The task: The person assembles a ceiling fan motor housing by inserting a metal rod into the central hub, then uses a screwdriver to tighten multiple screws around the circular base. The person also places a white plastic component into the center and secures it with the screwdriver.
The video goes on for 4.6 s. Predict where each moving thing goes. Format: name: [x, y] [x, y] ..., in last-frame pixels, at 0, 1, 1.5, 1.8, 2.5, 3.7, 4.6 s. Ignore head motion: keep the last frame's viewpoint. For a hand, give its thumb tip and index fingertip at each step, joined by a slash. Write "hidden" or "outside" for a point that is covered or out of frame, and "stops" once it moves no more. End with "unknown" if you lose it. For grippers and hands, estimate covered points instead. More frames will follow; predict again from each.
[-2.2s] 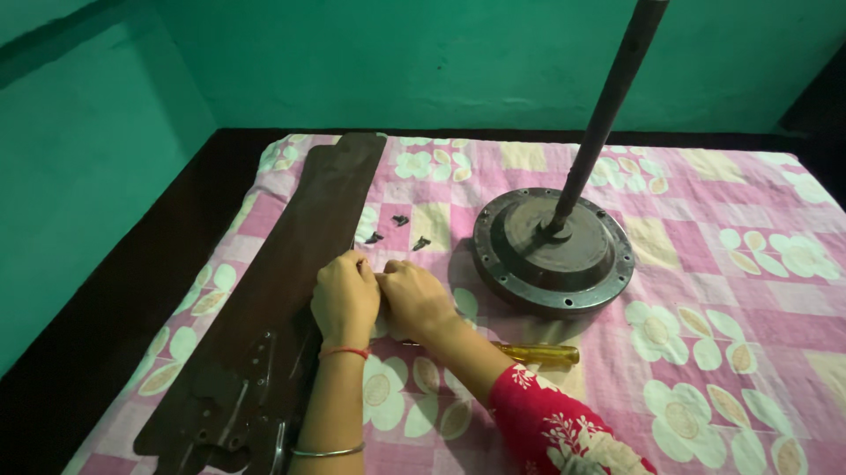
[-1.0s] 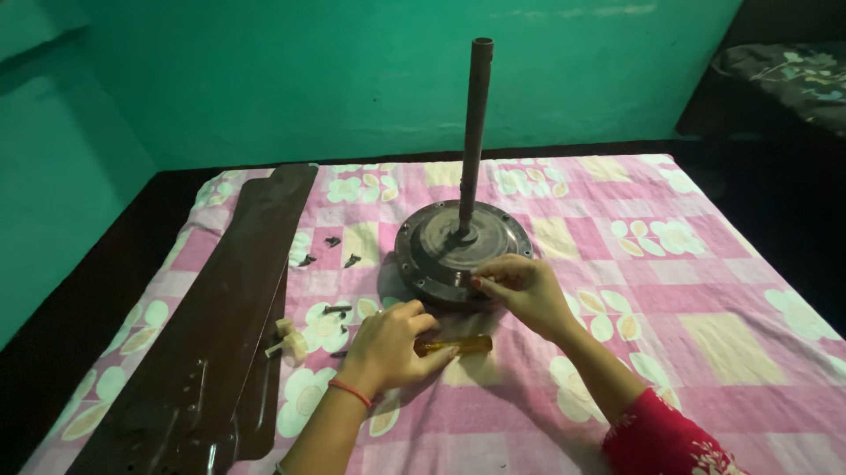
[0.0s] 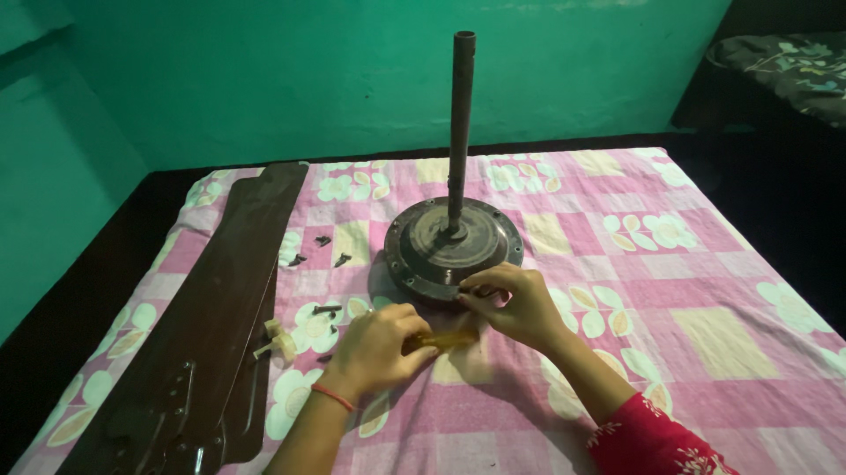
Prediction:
yellow-handled screwdriver: [415, 343] [444, 211] [457, 209] [459, 212] [469, 210] [476, 208] [488, 197]
left hand: [434, 352]/[423, 338] [450, 215]/[436, 190] [467, 209]/[441, 192] [467, 210]/[439, 194] [479, 207]/[453, 191] [490, 208]/[471, 137] [500, 187]/[500, 120]

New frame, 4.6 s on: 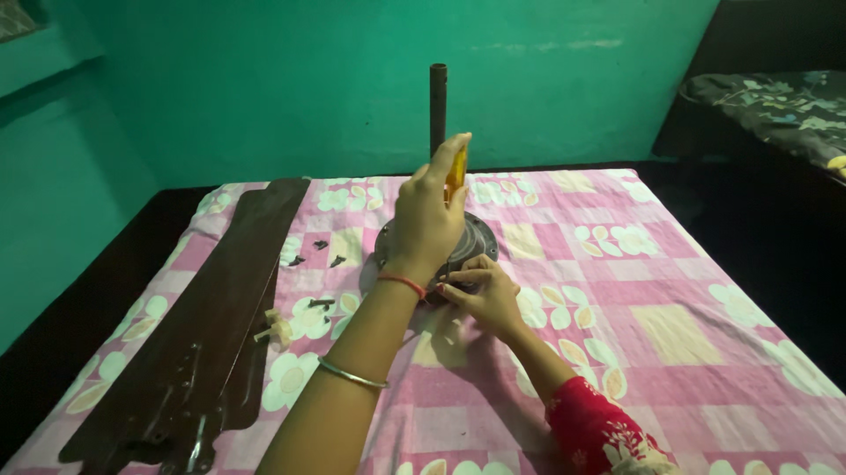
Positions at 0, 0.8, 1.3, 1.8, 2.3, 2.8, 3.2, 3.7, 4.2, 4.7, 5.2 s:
left hand: [468, 185]/[465, 128] [461, 186]/[449, 134] [464, 184]/[455, 129] [464, 190]/[455, 137] [467, 184]/[460, 131] [464, 187]/[453, 133] [462, 186]/[452, 135] [465, 190]/[457, 137] stops

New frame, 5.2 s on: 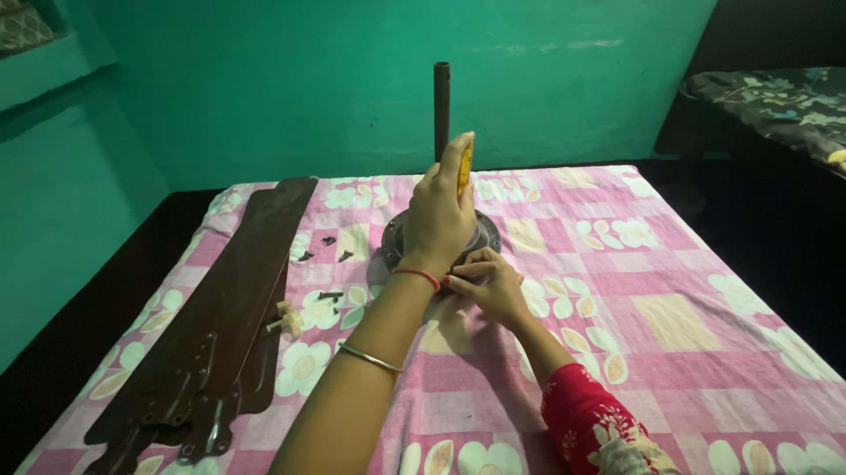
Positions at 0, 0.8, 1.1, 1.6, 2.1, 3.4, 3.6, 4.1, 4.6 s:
yellow-handled screwdriver: [463, 190] [466, 195] [466, 189] [471, 193] [468, 190] [463, 198] [428, 198] [386, 333] [380, 337]
fan motor housing with metal rod: [467, 245] [467, 245] [467, 245] [467, 245] [467, 245] [467, 245] [467, 245] [467, 245] [438, 232]
left hand: [473, 182]/[468, 132] [479, 188]/[471, 134] [475, 186]/[471, 131] [482, 197]/[477, 138] [477, 191]/[474, 131] [474, 196]/[463, 126] [439, 200]/[431, 164] [399, 339]/[404, 323] [390, 271]/[393, 256]
right hand: [451, 282]/[454, 270] [452, 282]/[453, 269] [451, 282]/[454, 269] [453, 283]/[455, 270] [456, 289]/[453, 269] [457, 289]/[456, 269] [456, 289]/[454, 268] [451, 292]/[455, 272] [434, 295]/[423, 273]

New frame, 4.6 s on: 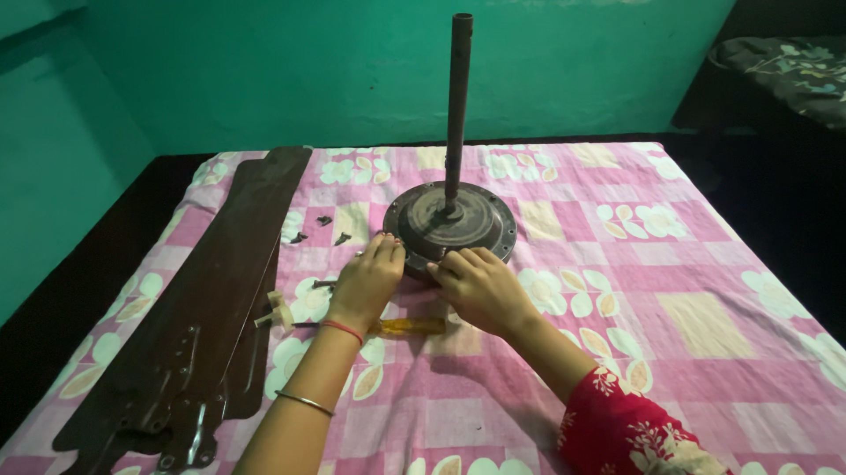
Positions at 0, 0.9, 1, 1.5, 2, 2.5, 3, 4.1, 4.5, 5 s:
white plastic component: [279, 310] [279, 310] [279, 310] [279, 308] [279, 306] [282, 304] [337, 226] [441, 206] stops
small dark screw: [331, 302] [331, 302] [331, 302] [331, 302] hidden hidden hidden [460, 219] [457, 217] hidden
left hand: [391, 261]/[396, 244] [421, 291]/[423, 270] [417, 284]/[417, 270] [296, 235]/[296, 236] [259, 287]/[283, 275] [264, 307]/[273, 291] [331, 241]/[337, 232] [437, 212]/[431, 187] [441, 229]/[425, 190] [447, 231]/[428, 195]
right hand: [441, 291]/[429, 266] [484, 289]/[486, 267] [473, 294]/[482, 263] [390, 273]/[386, 260] [337, 293]/[317, 286] [338, 301]/[324, 295] [436, 226]/[432, 218] [463, 218]/[463, 208] [465, 217]/[462, 207] [448, 221]/[448, 206]

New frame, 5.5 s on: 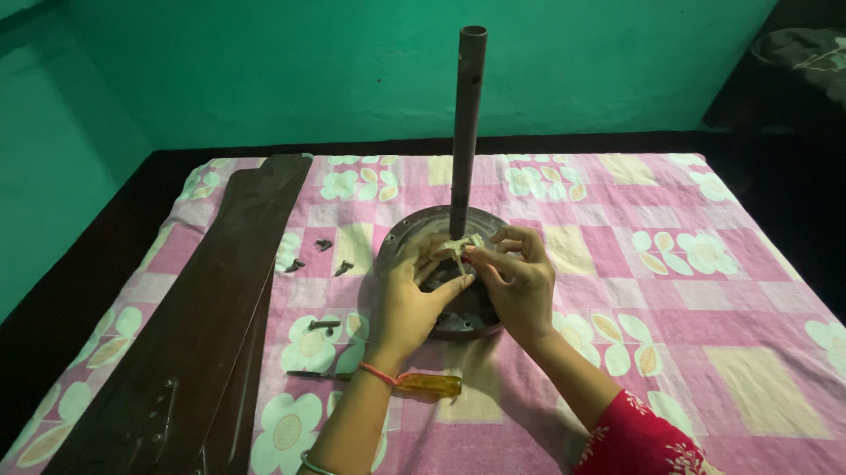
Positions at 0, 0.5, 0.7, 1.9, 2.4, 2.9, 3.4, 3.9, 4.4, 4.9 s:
yellow-handled screwdriver: [394, 383] [394, 383] [394, 383] [394, 383] [394, 383] [394, 383] [394, 383] [394, 383] [411, 384] [579, 330]
right hand: [472, 261]/[471, 248] [473, 261]/[469, 250] [475, 258]/[473, 249] [470, 250]/[476, 229] [470, 253]/[473, 229] [470, 254]/[470, 223] [470, 250]/[471, 224] [484, 256]/[491, 227] [479, 411]/[445, 371] [606, 349]/[608, 360]

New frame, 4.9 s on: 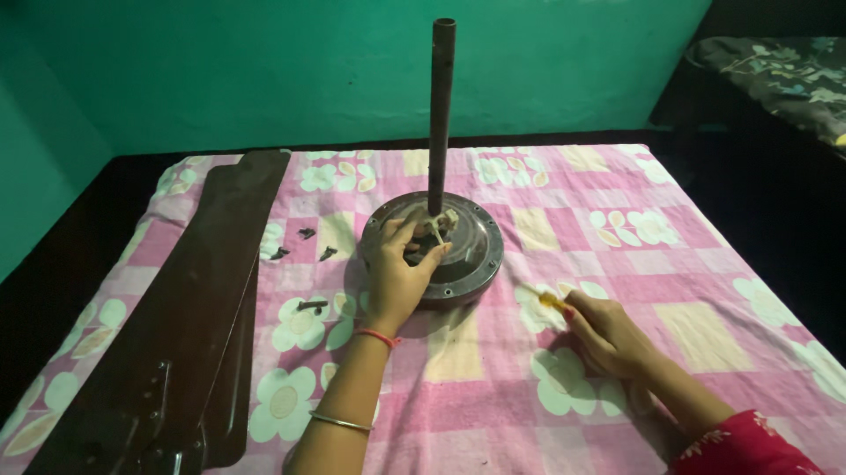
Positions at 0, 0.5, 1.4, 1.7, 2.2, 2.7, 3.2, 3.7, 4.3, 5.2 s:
yellow-handled screwdriver: [542, 297] [495, 292] [499, 292] [497, 289] [496, 290] [493, 289] [490, 289] [508, 291] [484, 323] [484, 323]
left hand: [446, 249]/[425, 209] [446, 246]/[424, 206] [445, 248]/[423, 210] [446, 249]/[422, 209] [447, 249]/[423, 209] [446, 249]/[424, 214] [446, 248]/[423, 207] [443, 250]/[424, 211] [442, 251]/[428, 231] [445, 248]/[423, 211]
right hand: [565, 308]/[568, 320] [514, 325]/[506, 292] [505, 320]/[503, 294] [504, 319]/[498, 295] [502, 316]/[498, 292] [496, 321]/[506, 280] [501, 311]/[499, 287] [513, 319]/[516, 290] [489, 274]/[490, 249] [446, 229]/[448, 207]

